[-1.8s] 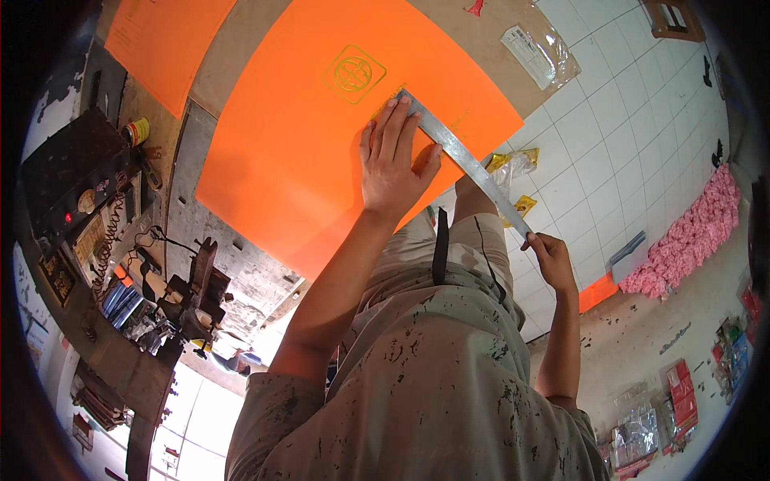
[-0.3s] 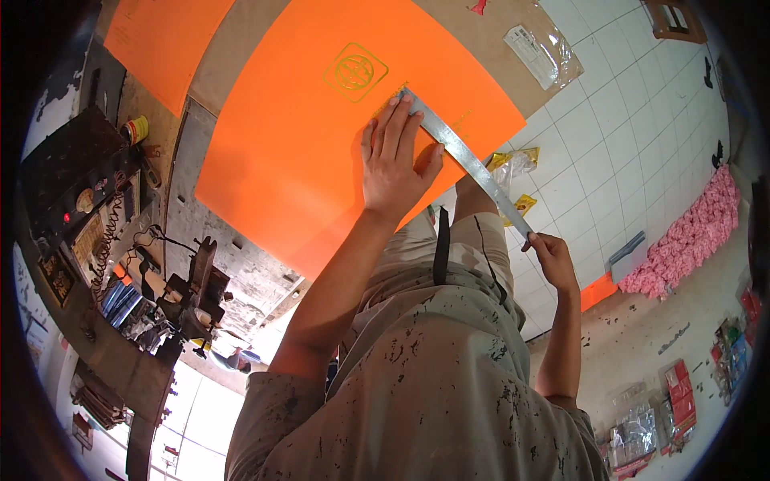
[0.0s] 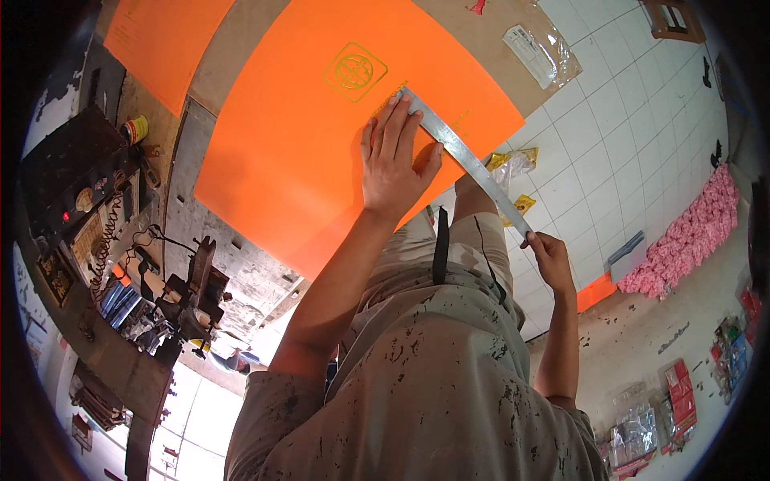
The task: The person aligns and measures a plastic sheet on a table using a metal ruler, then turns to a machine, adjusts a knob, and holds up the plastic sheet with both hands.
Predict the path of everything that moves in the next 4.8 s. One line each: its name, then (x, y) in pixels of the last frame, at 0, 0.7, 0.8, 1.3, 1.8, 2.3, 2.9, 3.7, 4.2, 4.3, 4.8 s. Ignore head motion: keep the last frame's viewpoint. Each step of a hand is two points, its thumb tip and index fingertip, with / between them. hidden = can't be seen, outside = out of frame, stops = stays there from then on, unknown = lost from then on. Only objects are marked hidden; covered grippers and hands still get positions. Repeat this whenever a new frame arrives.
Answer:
long metal ruler: (473, 164) (446, 188) (446, 188) (447, 187) (446, 189) (445, 190) (442, 191) (449, 186) stops
left hand: (434, 146)/(417, 116) (407, 176)/(389, 145) (407, 176)/(389, 144) (408, 175)/(389, 143) (409, 174)/(389, 145) (409, 175)/(388, 145) (405, 178)/(388, 148) (410, 179)/(395, 143) stops
right hand: (528, 233)/(525, 250) (501, 254)/(506, 264) (503, 254)/(508, 266) (504, 253)/(510, 266) (501, 255)/(508, 268) (500, 254)/(508, 269) (498, 256)/(508, 271) (505, 253)/(511, 263) stops

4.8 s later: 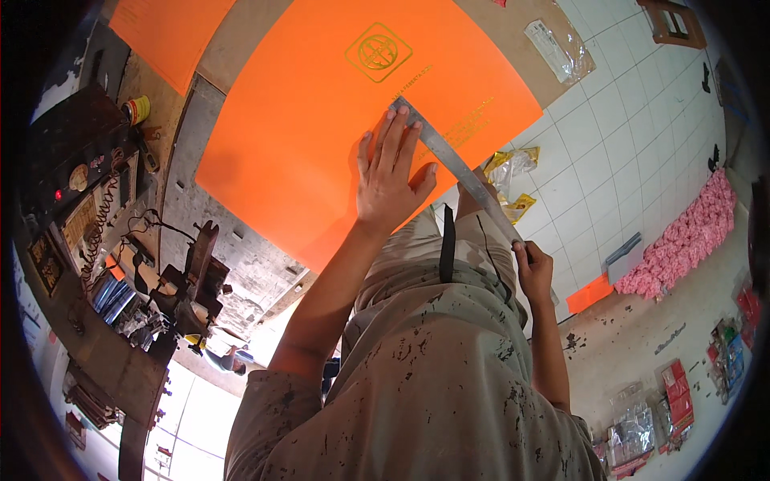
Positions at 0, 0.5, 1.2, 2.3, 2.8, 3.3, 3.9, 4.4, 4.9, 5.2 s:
long metal ruler: (464, 173) (464, 174) (464, 174) (464, 174) (464, 174) (477, 168) (488, 156) stops
right hand: (516, 244)/(520, 254) (517, 244)/(521, 252) (516, 245)/(523, 259) (516, 244)/(519, 257) (516, 244)/(519, 257) (530, 239)/(533, 250) (537, 233)/(539, 244) stops

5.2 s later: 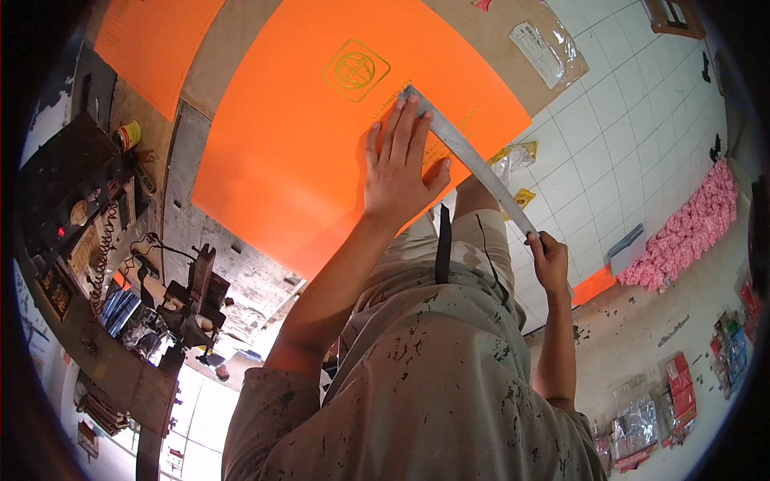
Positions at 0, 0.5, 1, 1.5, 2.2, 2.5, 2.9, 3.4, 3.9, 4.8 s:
long metal ruler: (478, 164) (477, 163) (476, 164) (478, 163) (475, 162) (476, 162) (476, 162) (476, 163) (475, 163) (460, 173)

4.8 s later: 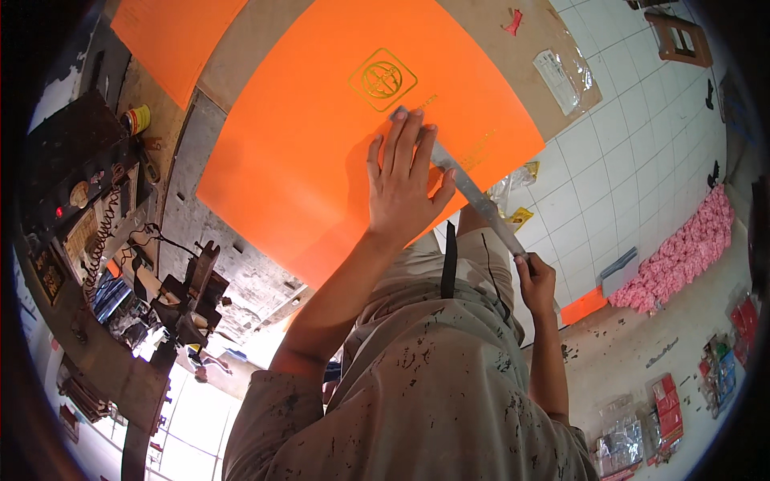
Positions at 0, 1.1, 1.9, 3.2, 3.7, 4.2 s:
long metal ruler: (470, 190) (479, 169) (478, 171) (455, 200) (472, 181) (472, 177)
left hand: (445, 172)/(430, 128) (445, 161)/(435, 118) (443, 161)/(434, 122) (423, 166)/(411, 156) (438, 162)/(429, 129) (440, 161)/(427, 125)

